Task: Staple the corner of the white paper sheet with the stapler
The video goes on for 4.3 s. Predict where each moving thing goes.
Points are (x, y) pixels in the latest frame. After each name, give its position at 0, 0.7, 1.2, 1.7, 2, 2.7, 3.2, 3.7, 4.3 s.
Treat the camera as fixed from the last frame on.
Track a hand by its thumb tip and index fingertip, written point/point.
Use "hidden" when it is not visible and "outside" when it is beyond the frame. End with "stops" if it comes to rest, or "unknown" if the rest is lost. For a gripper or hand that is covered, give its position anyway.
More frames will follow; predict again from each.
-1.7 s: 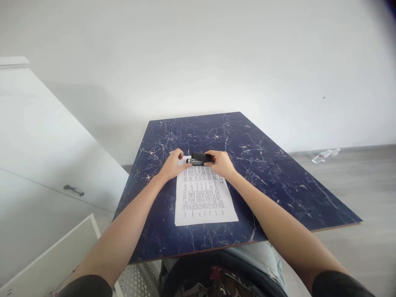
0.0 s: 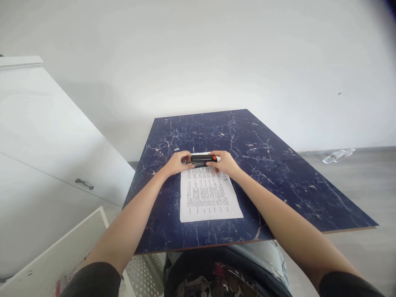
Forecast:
black stapler with orange button: (202, 159) (200, 152) (198, 152) (202, 155) (201, 158) stops
small strip of staples: hidden hidden hidden hidden hidden hidden (230, 139) (237, 144) hidden
left hand: (195, 166)/(190, 162) (176, 145)/(186, 148) (177, 147)/(182, 149) (169, 148)/(168, 149) (169, 148)/(168, 148) (194, 153)/(202, 156) (181, 149)/(186, 153) (170, 155)/(178, 151) (171, 151)/(176, 149)
right hand: (206, 163)/(206, 157) (216, 154)/(206, 150) (212, 156)/(205, 151) (208, 159)/(208, 154) (206, 161)/(207, 155) (204, 170)/(199, 173) (230, 140)/(231, 139) (236, 143)/(238, 143) (238, 147)/(237, 146)

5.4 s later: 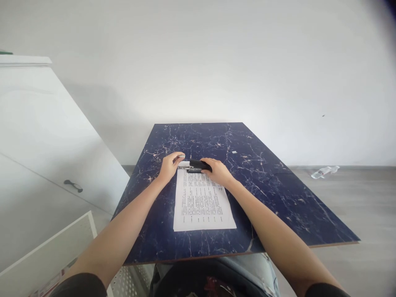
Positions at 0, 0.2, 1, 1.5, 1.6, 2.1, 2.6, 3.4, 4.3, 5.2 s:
black stapler with orange button: (199, 166) (202, 165) (203, 165) (203, 164) (204, 164) (205, 164) (207, 165) (207, 165) (241, 165) (252, 165)
white printed paper sheet: (202, 195) (202, 195) (202, 195) (202, 195) (202, 195) (202, 195) (202, 195) (211, 194) (242, 192) (253, 191)
small strip of staples: (183, 156) (186, 161) (187, 163) hidden hidden hidden hidden hidden hidden hidden
left hand: (184, 157)/(185, 156) (189, 163)/(190, 162) (190, 167)/(190, 165) (189, 167)/(192, 165) (189, 166)/(191, 161) (187, 164)/(188, 162) (187, 163)/(188, 163) (197, 167)/(195, 163) (187, 158)/(186, 164) (191, 162)/(186, 173)
right hand: (204, 170)/(200, 161) (208, 168)/(204, 160) (208, 168)/(204, 160) (209, 168)/(204, 160) (209, 168)/(204, 160) (213, 171)/(211, 161) (213, 171)/(211, 162) (213, 171)/(211, 162) (252, 170)/(247, 164) (193, 174)/(192, 174)

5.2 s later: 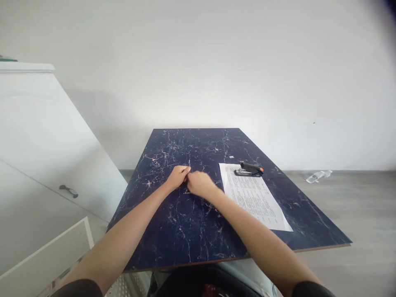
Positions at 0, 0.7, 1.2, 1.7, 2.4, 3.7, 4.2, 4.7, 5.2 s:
black stapler with orange button: (249, 170) (249, 170) (249, 170) (249, 170) (249, 170) (223, 172) (184, 174) (175, 174) (175, 174)
white printed paper sheet: (251, 196) (251, 196) (251, 196) (251, 196) (251, 196) (219, 199) (177, 205) (166, 205) (166, 205)
left hand: (190, 166)/(185, 177) (191, 167)/(185, 175) (191, 167)/(185, 175) (191, 167)/(185, 175) (192, 168)/(186, 176) (180, 159)/(178, 167) (149, 152)/(144, 159) stops
right hand: (193, 178)/(191, 179) (184, 188)/(187, 189) (184, 187)/(187, 189) (185, 188)/(187, 189) (184, 189)/(184, 188) (230, 174)/(227, 168) (191, 177)/(187, 170) (200, 162)/(199, 156) (224, 158)/(223, 156)

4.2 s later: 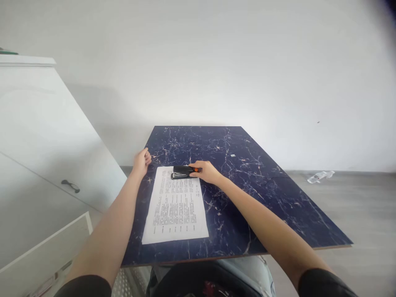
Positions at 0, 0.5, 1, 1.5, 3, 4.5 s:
black stapler with orange button: (185, 172) (176, 172) (176, 172) (176, 172) (205, 171) (230, 172)
white printed paper sheet: (177, 202) (166, 202) (166, 202) (166, 202) (202, 201) (203, 200)
small strip of staples: (233, 155) (233, 155) (228, 155) (178, 162) stops
left hand: (151, 148)/(146, 156) (147, 149)/(144, 155) (149, 149)/(146, 154) (151, 149)/(148, 155) (172, 154)/(168, 162) (196, 174)/(200, 169)
right hand: (192, 175)/(188, 167) (201, 160)/(200, 154) (225, 157)/(224, 155) (201, 165)/(196, 157) (213, 177)/(210, 171) (228, 176)/(224, 170)

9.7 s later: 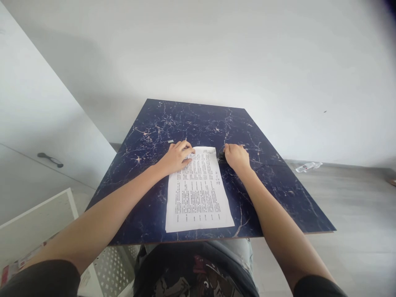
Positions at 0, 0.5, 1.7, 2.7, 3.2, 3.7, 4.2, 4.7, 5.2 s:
black stapler with orange button: (223, 154) (223, 154) (221, 156) (232, 157) (237, 159) (236, 150) (206, 150) (202, 152) (203, 152)
left hand: (190, 159)/(195, 155) (190, 158)/(195, 155) (191, 159)/(194, 155) (190, 159)/(194, 155) (190, 159)/(195, 158) (194, 173)/(202, 166) (190, 150)/(189, 146) (190, 156)/(190, 149) (190, 156)/(191, 151)
right hand: (228, 145)/(225, 152) (228, 145)/(225, 152) (224, 146)/(223, 152) (236, 141)/(239, 152) (234, 150)/(239, 158) (238, 152)/(239, 148) (210, 155)/(211, 150) (208, 159)/(208, 148) (213, 156)/(217, 155)

